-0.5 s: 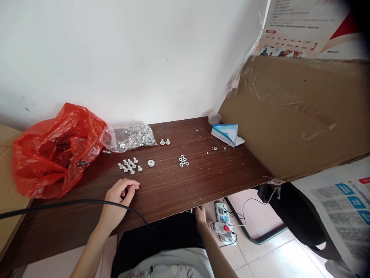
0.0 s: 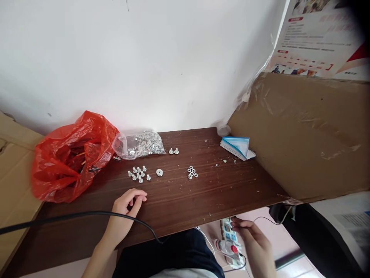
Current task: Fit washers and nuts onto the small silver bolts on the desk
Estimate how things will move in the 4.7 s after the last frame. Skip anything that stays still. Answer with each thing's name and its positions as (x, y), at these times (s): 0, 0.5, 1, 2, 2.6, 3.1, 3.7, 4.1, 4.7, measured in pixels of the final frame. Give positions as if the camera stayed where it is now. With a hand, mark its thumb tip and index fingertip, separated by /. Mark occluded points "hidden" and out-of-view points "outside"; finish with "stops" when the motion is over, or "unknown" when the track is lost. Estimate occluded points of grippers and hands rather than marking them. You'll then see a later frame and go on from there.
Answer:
small silver bolt with washer and nut: (176, 151) (176, 151) (176, 151) (170, 151) (165, 156) stops
left hand: (143, 196)/(146, 197) (143, 197)/(147, 199) (142, 196)/(147, 199) (167, 159)/(167, 153) (163, 159)/(165, 158) (164, 159)/(165, 156) (162, 157)/(163, 161) (164, 159)/(164, 160) (167, 161)/(166, 157)
right hand: (237, 226)/(241, 228) (201, 184)/(202, 178) (197, 175)/(197, 176) (171, 150)/(170, 152) (166, 158)/(165, 156) (167, 158)/(167, 154) stops

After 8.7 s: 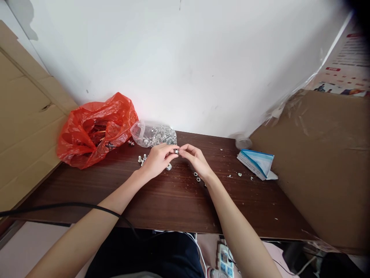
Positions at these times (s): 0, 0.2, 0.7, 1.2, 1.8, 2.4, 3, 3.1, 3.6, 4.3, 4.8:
left hand: (177, 154)/(180, 149) (177, 154)/(180, 149) (176, 154)/(180, 149) (176, 153)/(179, 148) (174, 148)/(177, 142) (174, 146)/(178, 149) (176, 150)/(176, 149) (177, 150)/(176, 147) (176, 149)/(176, 141) (174, 145)/(176, 147) (176, 148)/(175, 154)

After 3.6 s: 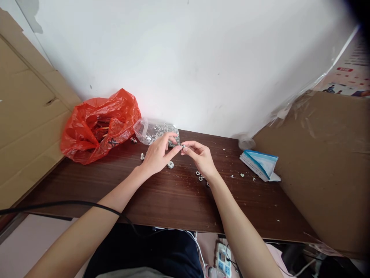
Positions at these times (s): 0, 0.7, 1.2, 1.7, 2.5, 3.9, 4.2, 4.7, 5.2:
small silver bolt with washer and nut: (182, 146) (181, 147) (181, 145) (179, 146) (180, 145) (178, 149) (174, 151) (177, 150) (178, 152)
left hand: (179, 147)/(179, 139) (178, 143)/(179, 145) (179, 145)/(177, 152) (175, 141)/(176, 147) (178, 148)/(179, 144) (176, 152)/(175, 154) stops
right hand: (184, 149)/(182, 145) (184, 148)/(182, 145) (184, 147)/(183, 144) (182, 149)/(181, 145) (182, 148)/(181, 145) (181, 146)/(179, 152) (177, 150)/(176, 154) (180, 148)/(177, 149) (181, 148)/(180, 154)

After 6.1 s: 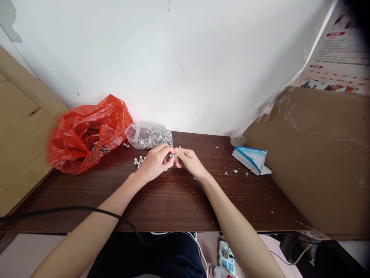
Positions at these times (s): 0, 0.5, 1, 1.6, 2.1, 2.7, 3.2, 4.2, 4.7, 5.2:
right hand: (174, 149)/(175, 161) (172, 153)/(170, 159) (175, 152)/(169, 152) (173, 154)/(172, 160) (174, 156)/(173, 157) (172, 156)/(174, 160) (173, 156)/(171, 158) (173, 155)/(171, 159) (174, 155)/(173, 159) (176, 150)/(175, 150)

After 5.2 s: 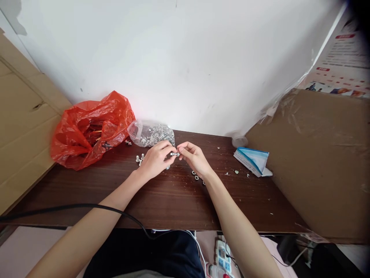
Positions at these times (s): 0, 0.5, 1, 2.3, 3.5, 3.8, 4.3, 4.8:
left hand: (174, 155)/(177, 154) (172, 153)/(174, 152) (172, 153)/(177, 149) (173, 151)/(173, 153) (173, 152)/(173, 153) (174, 153)/(177, 149) (177, 153)/(177, 146) (177, 152)/(174, 150)
right hand: (178, 149)/(177, 149) (175, 150)/(175, 158) (176, 151)/(176, 150) (176, 151)/(178, 149) (175, 152)/(176, 150) (178, 148)/(180, 148) stops

